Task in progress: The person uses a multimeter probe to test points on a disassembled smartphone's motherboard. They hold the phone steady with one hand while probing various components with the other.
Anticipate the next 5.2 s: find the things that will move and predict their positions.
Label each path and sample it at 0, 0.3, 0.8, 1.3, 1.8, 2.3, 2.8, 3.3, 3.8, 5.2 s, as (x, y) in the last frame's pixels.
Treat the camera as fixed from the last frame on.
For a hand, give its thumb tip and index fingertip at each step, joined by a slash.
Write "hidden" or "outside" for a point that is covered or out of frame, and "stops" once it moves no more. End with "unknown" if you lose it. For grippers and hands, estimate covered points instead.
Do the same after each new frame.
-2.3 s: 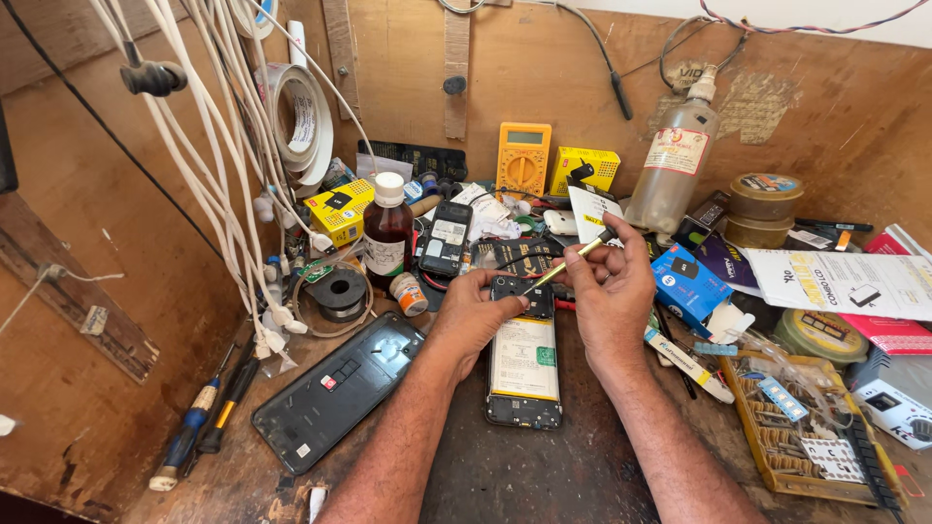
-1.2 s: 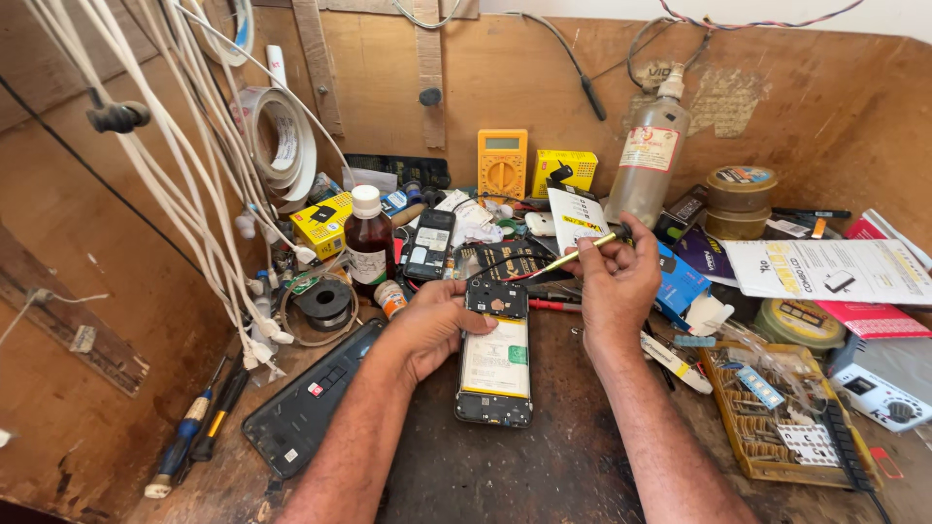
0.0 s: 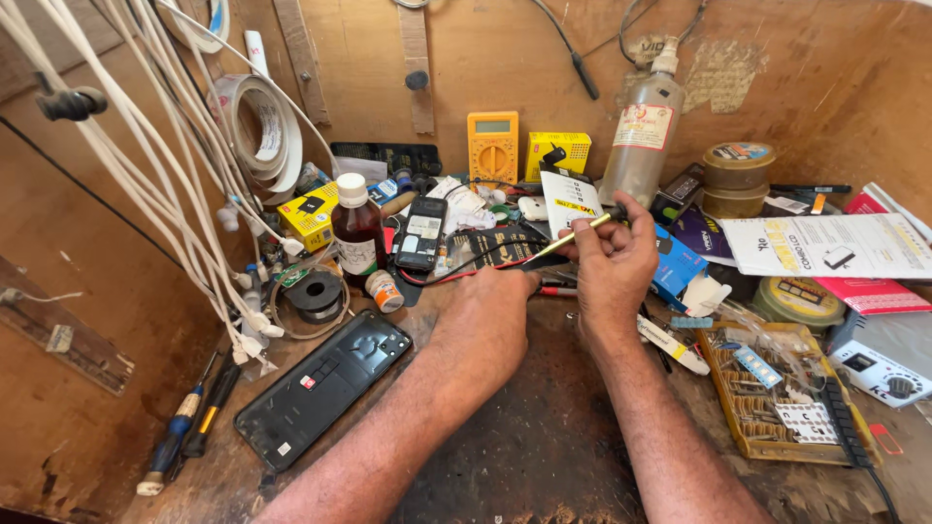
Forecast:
opened smartphone with exposed battery: (443, 339) (434, 338) (420, 336) (502, 257) (473, 325) (486, 326) (490, 327) (492, 329) (495, 329) (455, 306)
thin yellow-green screwdriver with black cap: (568, 239) (568, 239) (571, 236) (572, 237) (575, 238) (544, 261) (546, 254) (569, 241) (636, 291) hidden
black plastic motherboard cover: hidden hidden hidden hidden (491, 268) (494, 268) (497, 272) (500, 275) (502, 275) (458, 249)
red multimeter probe: (559, 291) (559, 291) (559, 291) (559, 291) (559, 291) (559, 291) (559, 291) (559, 291) (559, 291) (534, 288)
left hand: (507, 311)/(535, 287) (512, 313)/(534, 298) (512, 316)/(523, 308) (487, 279)/(514, 226) (480, 293)/(479, 246) (486, 294)/(479, 247) (483, 295)/(480, 250) (485, 299)/(486, 254) (487, 298)/(495, 255) (443, 276)/(447, 241)
right hand: (580, 223)/(614, 194) (581, 222)/(614, 193) (580, 223)/(612, 196) (583, 222)/(617, 194) (582, 223)/(608, 190) (519, 268)/(522, 264) (524, 252)/(522, 255) (550, 242)/(550, 256) (610, 312)/(620, 302) (502, 325)/(555, 286)

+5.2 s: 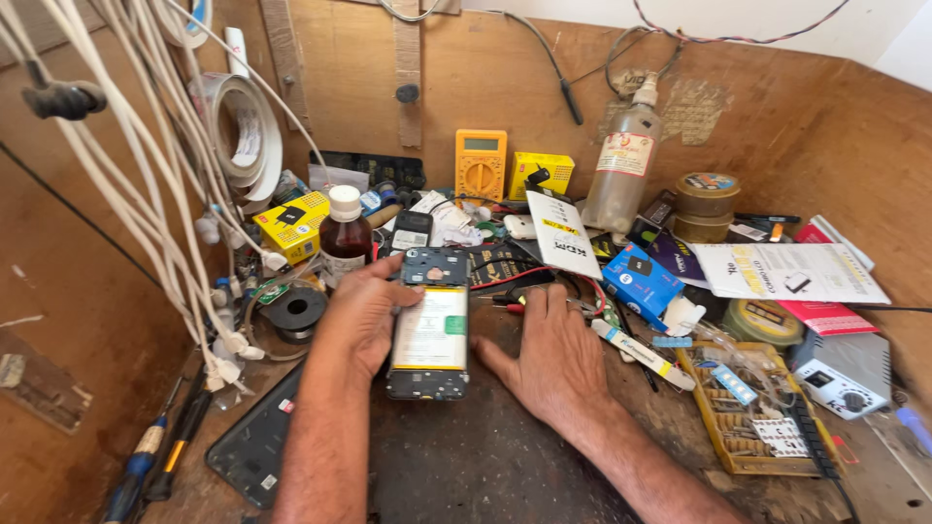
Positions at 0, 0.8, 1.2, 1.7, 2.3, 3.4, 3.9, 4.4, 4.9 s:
opened smartphone with exposed battery: (431, 325) (449, 340) (453, 342) (454, 348) (455, 350) (470, 349) stops
thin yellow-green screwdriver with black cap: hidden (559, 302) (582, 316) (539, 300) (546, 317) (567, 281) (528, 291) (526, 331) (522, 331)
black plastic motherboard cover: (435, 266) (458, 282) (465, 285) (468, 291) stops
red multimeter probe: (517, 309) (545, 317) (551, 317) (518, 304) (531, 303) stops
left hand: (420, 294)/(423, 257) (440, 307)/(448, 266) (444, 308)/(438, 268) (449, 315)/(454, 273) (452, 316)/(462, 277) (461, 317)/(467, 281) (461, 316)/(467, 276) (458, 317)/(449, 263) (459, 315)/(451, 264)
right hand: (481, 345)/(533, 306) (527, 332)/(572, 309) (564, 328)/(579, 320) (512, 317)/(533, 307) (507, 342)/(556, 323) (573, 267)/(560, 268) (533, 305)/(525, 281) (514, 330)/(519, 318) (510, 331)/(516, 321)

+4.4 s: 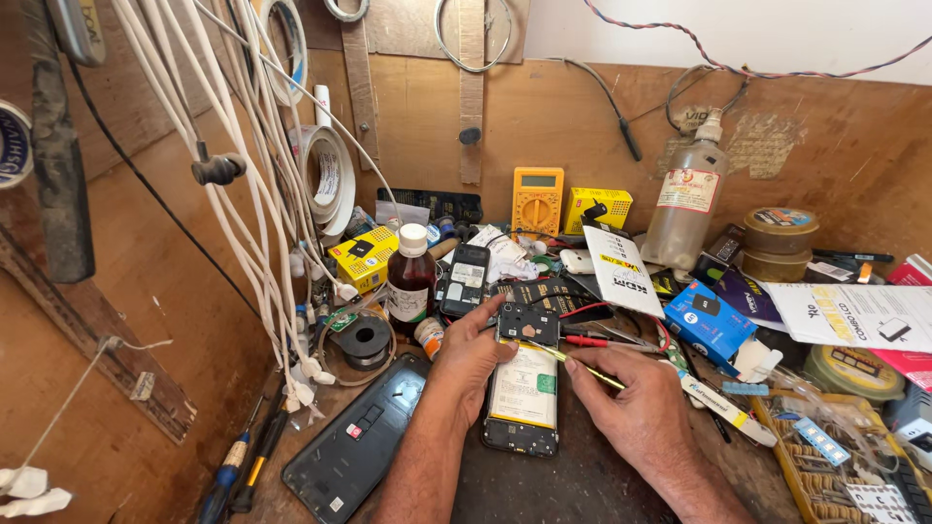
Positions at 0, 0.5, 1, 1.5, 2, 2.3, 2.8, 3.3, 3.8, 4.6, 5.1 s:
thin yellow-green screwdriver with black cap: (585, 368) (582, 369) (579, 373) (572, 373) (552, 361) (555, 348) (567, 374) (550, 361) (547, 357) (595, 342) (591, 298)
right hand: (573, 367)/(578, 355) (569, 368)/(575, 358) (568, 371)/(567, 357) (561, 372)/(562, 356) (554, 375)/(572, 383) (559, 371)/(570, 371) (560, 375)/(564, 364) (558, 374)/(568, 374) (555, 373)/(569, 375) (594, 349)/(601, 340) (581, 304)/(578, 293)

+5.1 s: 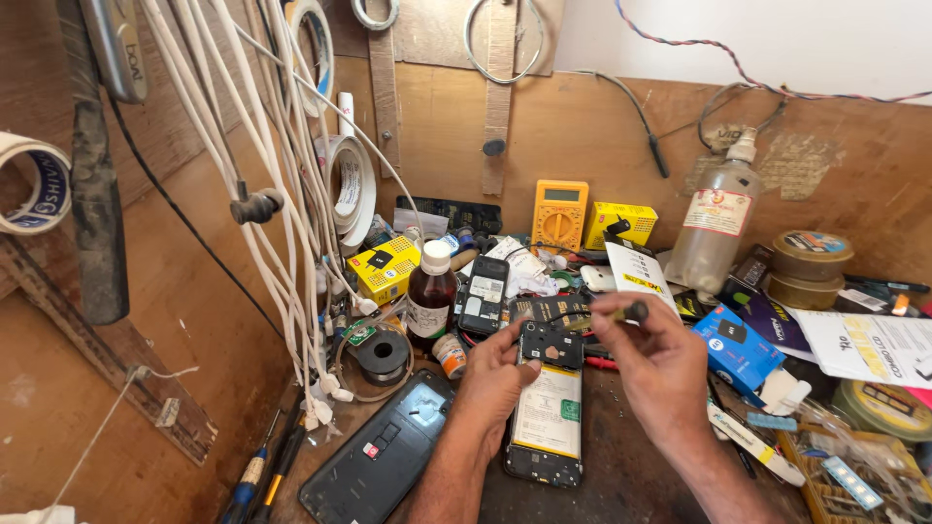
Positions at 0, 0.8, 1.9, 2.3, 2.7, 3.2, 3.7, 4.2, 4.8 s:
thin yellow-green screwdriver with black cap: (612, 316) (563, 306) (601, 307) (629, 305) (626, 307) (616, 305) (605, 305) (594, 298) (597, 297)
right hand: (602, 322)/(598, 310) (557, 307)/(576, 262) (603, 304)/(630, 264) (638, 294)/(674, 262) (633, 297)/(668, 261) (620, 299)/(651, 262) (597, 306)/(632, 260) (592, 299)/(628, 250) (588, 299)/(626, 251)

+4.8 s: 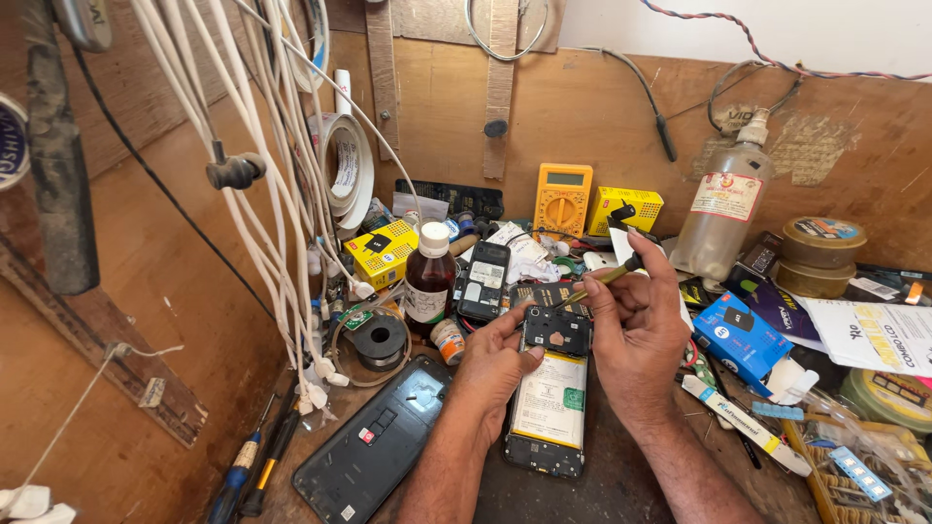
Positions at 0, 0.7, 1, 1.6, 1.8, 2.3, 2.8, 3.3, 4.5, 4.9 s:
thin yellow-green screwdriver with black cap: (600, 282) (568, 281) (554, 283) (564, 286) (559, 288) (605, 291) (602, 333) (619, 349) (623, 372) (626, 368)
right hand: (591, 285)/(630, 235) (557, 292)/(582, 241) (541, 295)/(561, 242) (549, 301)/(574, 242) (547, 300)/(568, 241) (593, 296)/(634, 250) (614, 342)/(639, 339) (602, 350)/(606, 335) (604, 366)/(604, 355) (605, 360)/(603, 349)

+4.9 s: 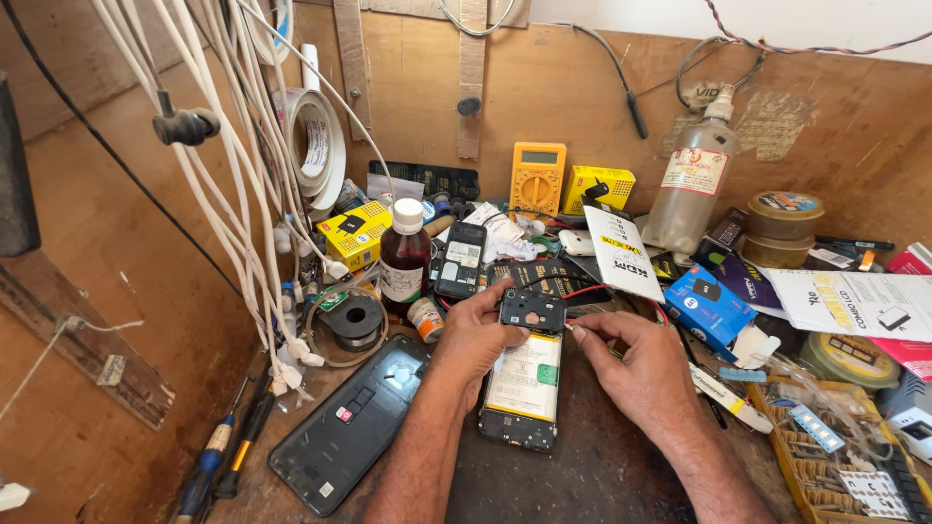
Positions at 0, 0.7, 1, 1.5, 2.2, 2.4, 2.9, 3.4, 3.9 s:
opened smartphone with exposed battery: (524, 373) (527, 378) (524, 374) (535, 364) (528, 335) (528, 323) (517, 331) (543, 351) (543, 353)
thin yellow-green screwdriver with black cap: (600, 344) (581, 317) (608, 316) (617, 314) (633, 324) hidden hidden hidden hidden
black plastic motherboard cover: (533, 310) hidden hidden hidden (602, 292) (592, 291) (568, 290) hidden hidden
left hand: (525, 336)/(510, 280) (548, 339)/(520, 286) (519, 346)/(516, 292) (527, 334)/(528, 287) (511, 310)/(508, 276) (503, 298)/(497, 269) (442, 272)/(519, 258) (484, 275)/(535, 270) (485, 276)/(533, 273)
right hand: (579, 336)/(578, 326) (587, 322)/(588, 317) (601, 318)/(604, 305) (617, 326)/(619, 308) (609, 314)/(620, 301) (573, 320)/(573, 306) (556, 338)/(553, 322) (568, 301)/(556, 301) (570, 305)/(559, 306)

